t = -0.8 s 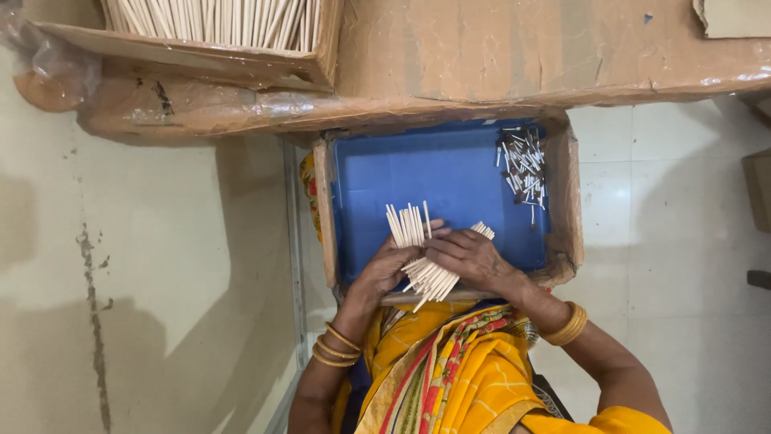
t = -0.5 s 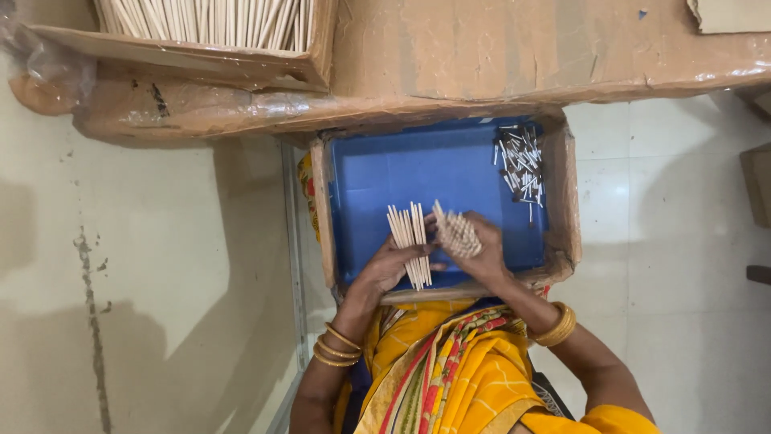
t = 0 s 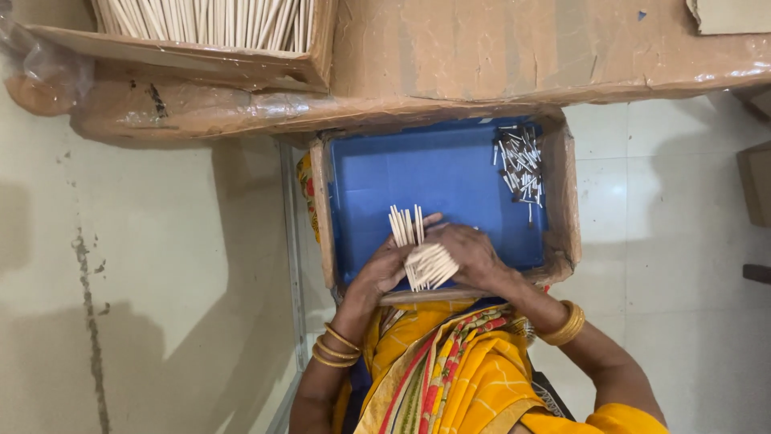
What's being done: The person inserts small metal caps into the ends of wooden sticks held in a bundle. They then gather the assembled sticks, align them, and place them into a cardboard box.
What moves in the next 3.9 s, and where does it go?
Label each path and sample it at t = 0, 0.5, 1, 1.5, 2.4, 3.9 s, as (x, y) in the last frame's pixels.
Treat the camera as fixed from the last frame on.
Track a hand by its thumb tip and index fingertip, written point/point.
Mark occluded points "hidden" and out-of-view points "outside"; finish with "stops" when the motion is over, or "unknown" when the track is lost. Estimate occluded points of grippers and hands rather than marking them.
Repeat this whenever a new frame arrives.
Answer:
thick bundle of wooden sticks: (436, 262) (455, 265) (454, 226) (448, 250) (408, 225) (489, 31)
left hand: (424, 252)/(437, 218) (424, 256)/(436, 222) (421, 249)/(431, 219) (422, 253)/(432, 222) (393, 222)/(414, 216) (531, 80)/outside
right hand: (433, 259)/(432, 234) (436, 262)/(433, 252) (437, 244)/(436, 219) (433, 262)/(433, 242) (398, 250)/(402, 212) (441, 72)/(440, 19)

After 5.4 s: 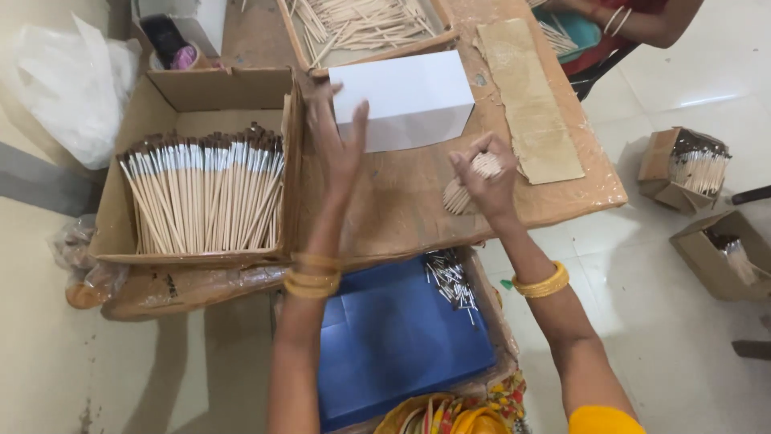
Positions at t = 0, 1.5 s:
thick bundle of wooden sticks: (472, 182) (498, 148)
white cardboard box: (401, 101) (376, 75)
left hand: (368, 107)/(341, 88) (351, 127)/(339, 120)
right hand: (450, 161)/(469, 164) (493, 115)/(508, 120)

